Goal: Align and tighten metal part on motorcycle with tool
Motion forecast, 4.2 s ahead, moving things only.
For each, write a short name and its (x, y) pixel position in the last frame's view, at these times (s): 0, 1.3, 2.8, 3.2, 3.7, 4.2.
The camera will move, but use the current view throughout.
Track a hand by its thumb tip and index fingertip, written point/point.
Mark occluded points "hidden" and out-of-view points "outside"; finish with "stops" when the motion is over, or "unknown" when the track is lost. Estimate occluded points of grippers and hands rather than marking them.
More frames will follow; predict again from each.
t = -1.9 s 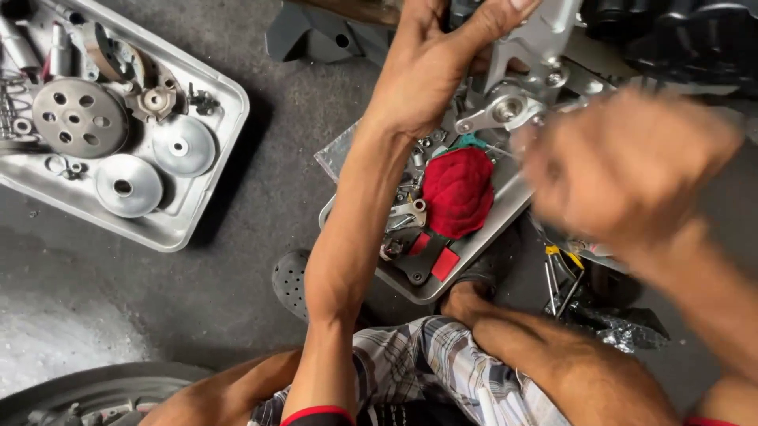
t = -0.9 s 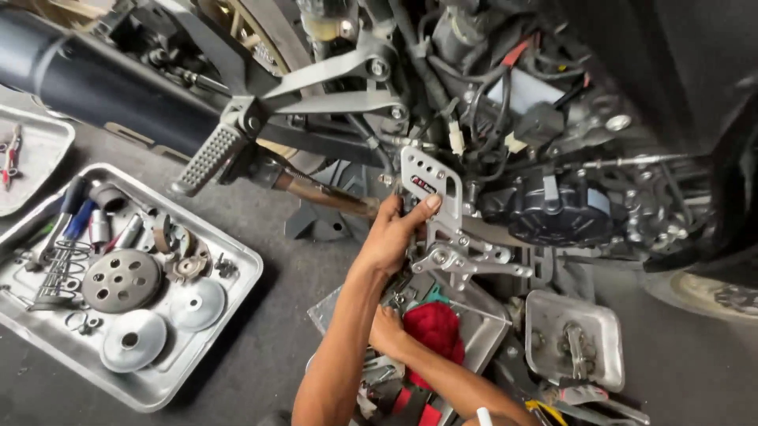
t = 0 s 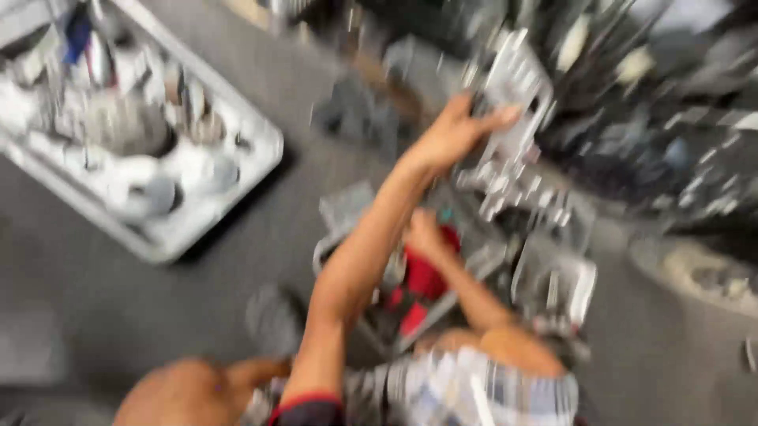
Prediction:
left hand: (519, 115)/(522, 106) (541, 99)/(507, 118) (498, 56)/(568, 67) (502, 65)/(562, 70) (505, 138)/(524, 88) (481, 134)/(497, 78)
right hand: (406, 224)/(410, 232) (550, 141)/(558, 144) (504, 191)/(559, 169) (502, 191)/(553, 173) (493, 188)/(540, 173) (588, 133)/(576, 128)

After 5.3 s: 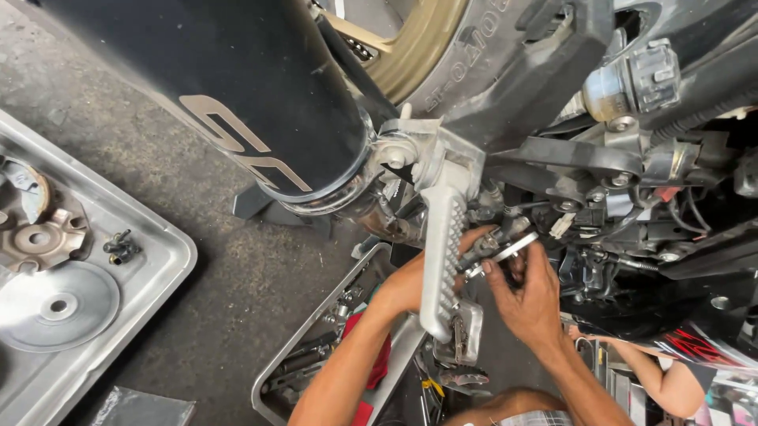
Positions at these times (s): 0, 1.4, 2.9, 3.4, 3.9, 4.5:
silver footrest bracket with heel plate: (503, 252) (490, 301) (496, 301) (503, 293) (492, 282) (501, 287)
left hand: (482, 289)/(502, 233) (424, 291)/(444, 259) (474, 311)/(468, 292) (495, 307)/(475, 261) (486, 301)/(457, 247) (498, 299)/(483, 274)
right hand: (490, 264)/(515, 259) (495, 289)/(532, 258) (504, 292)/(529, 252) (519, 338)/(508, 343) (375, 349)/(373, 344) (389, 311)/(386, 297)

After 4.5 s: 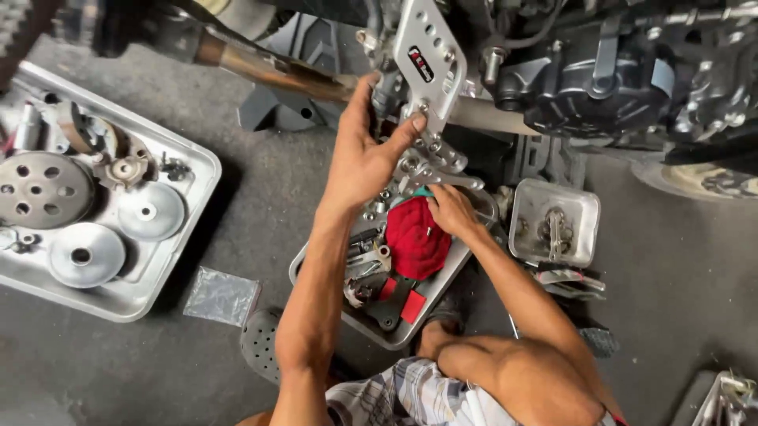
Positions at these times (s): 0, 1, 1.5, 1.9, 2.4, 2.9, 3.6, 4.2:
silver footrest bracket with heel plate: (431, 101) (432, 94) (435, 81) (425, 92) (429, 86) (433, 88) (432, 92) (421, 93)
small teal T-handle hex key: (424, 193) (490, 136) (475, 133) (461, 140) (470, 132) (466, 132) (473, 126) (443, 139)
left hand: (423, 117)/(403, 89) (427, 117)/(393, 79) (429, 113)/(401, 86) (416, 124)/(384, 80) (416, 129)/(389, 71) (414, 120)/(401, 69) (422, 115)/(417, 82) (410, 116)/(405, 91)
right hand: (429, 198)/(427, 185) (466, 141)/(460, 109) (440, 138)/(446, 95) (446, 159)/(429, 118) (470, 158)/(435, 105) (465, 154)/(433, 100) (433, 144)/(431, 108) (405, 157)/(406, 122)

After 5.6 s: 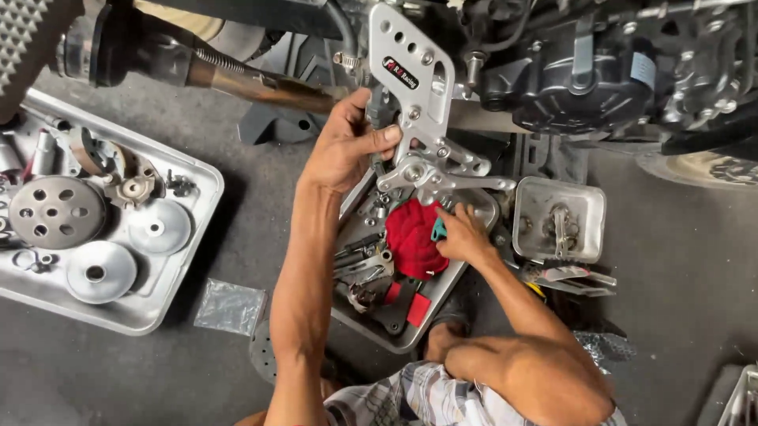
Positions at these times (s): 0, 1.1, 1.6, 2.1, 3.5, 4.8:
silver footrest bracket with heel plate: (419, 118) (425, 111) (423, 106) (432, 104) (429, 86) (424, 162)
small teal T-handle hex key: (439, 230) hidden hidden hidden (410, 249) (410, 249)
small silver bolt: (413, 114) (418, 109) (420, 103) (431, 100) hidden hidden
small silver bolt: hidden hidden hidden (417, 249) (410, 121) hidden
left hand: (406, 131)/(392, 109) (407, 130)/(401, 102) (413, 125)/(404, 101) (415, 123)/(407, 99) (422, 120)/(413, 96) (420, 133)/(402, 139)
right hand: (438, 246)/(438, 210) (383, 200)/(393, 202) (384, 196)/(385, 192) (422, 255)/(416, 243) (413, 119)/(419, 125) unknown

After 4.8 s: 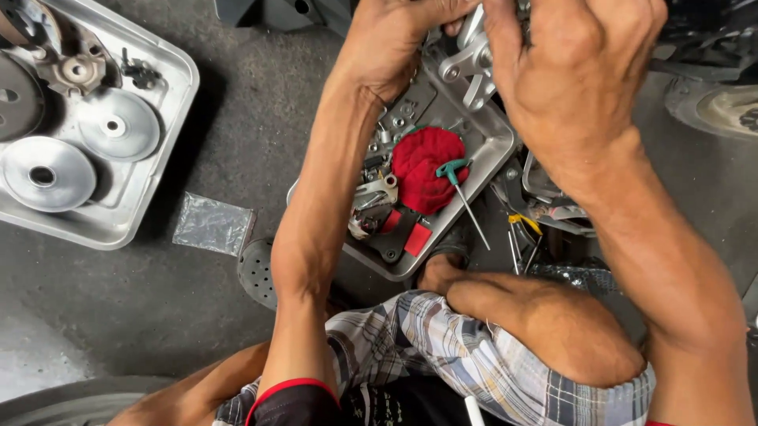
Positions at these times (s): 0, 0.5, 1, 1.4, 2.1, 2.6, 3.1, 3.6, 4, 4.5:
silver footrest bracket with heel plate: (476, 50) (484, 52) (492, 54) (492, 56) outside outside outside outside outside outside
large teal T-handle hex key: hidden hidden hidden (431, 194) (434, 202) (436, 208) (536, 231) (738, 290) outside (734, 103)
red cloth: (428, 169) (428, 169) (428, 169) (429, 149) (414, 137) stops
small silver bolt: hidden hidden hidden hidden (523, 14) (520, 21) (516, 15) (515, 19) (519, 24) (518, 36)

